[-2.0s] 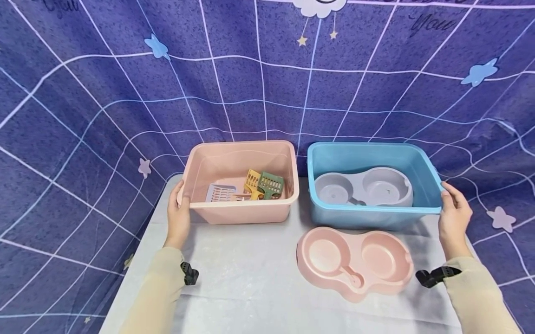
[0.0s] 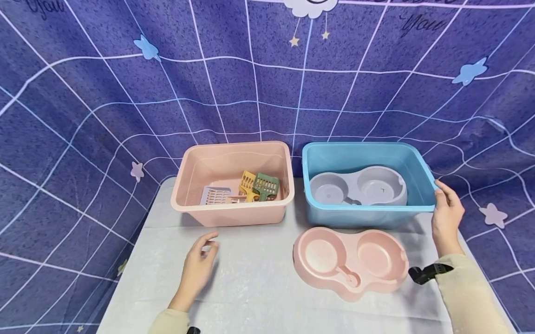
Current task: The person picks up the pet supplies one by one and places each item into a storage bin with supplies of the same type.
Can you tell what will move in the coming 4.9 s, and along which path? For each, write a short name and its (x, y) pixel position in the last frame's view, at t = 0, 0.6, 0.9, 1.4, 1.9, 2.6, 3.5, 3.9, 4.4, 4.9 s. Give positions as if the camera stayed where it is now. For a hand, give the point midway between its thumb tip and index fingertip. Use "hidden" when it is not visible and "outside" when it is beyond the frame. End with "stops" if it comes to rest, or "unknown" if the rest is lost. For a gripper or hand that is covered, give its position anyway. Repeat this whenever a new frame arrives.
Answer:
left hand: (212, 237) (242, 236) (252, 237) (268, 242) (279, 243) (286, 247) (295, 244) (296, 240) stops

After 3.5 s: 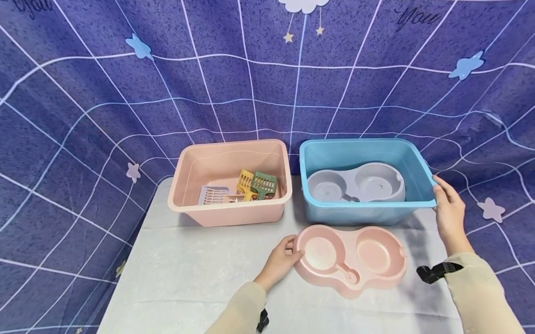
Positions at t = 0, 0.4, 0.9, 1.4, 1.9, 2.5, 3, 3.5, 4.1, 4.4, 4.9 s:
left hand: (293, 242) (295, 239) (296, 237) (293, 236) (286, 241) (284, 241) (280, 243) (276, 240) (276, 234) (277, 230) (277, 224)

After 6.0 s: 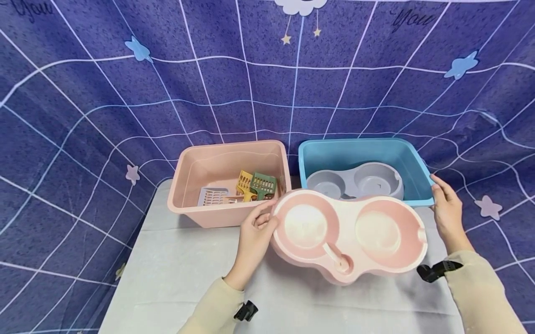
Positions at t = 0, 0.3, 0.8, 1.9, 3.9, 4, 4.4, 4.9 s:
pink double pet bowl: (349, 233) (351, 224) (358, 210) (361, 193) (368, 163) stops
left hand: (271, 209) (272, 200) (280, 185) (286, 171) (302, 148) stops

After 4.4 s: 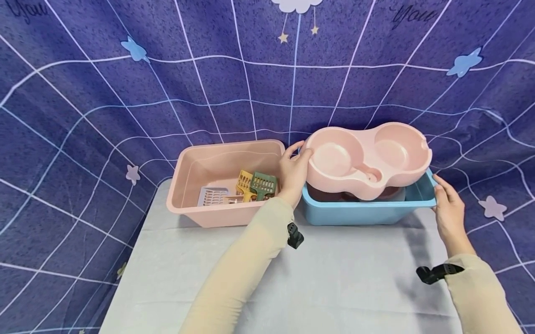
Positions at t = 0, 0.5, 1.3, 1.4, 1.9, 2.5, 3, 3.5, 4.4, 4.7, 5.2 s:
pink double pet bowl: (367, 159) (365, 159) (365, 164) (366, 165) (365, 168) (363, 171) (363, 172) (360, 174) stops
left hand: (302, 145) (302, 146) (306, 149) (308, 150) (310, 153) (313, 155) (312, 160) (307, 163) (298, 172) (292, 174) (279, 192)

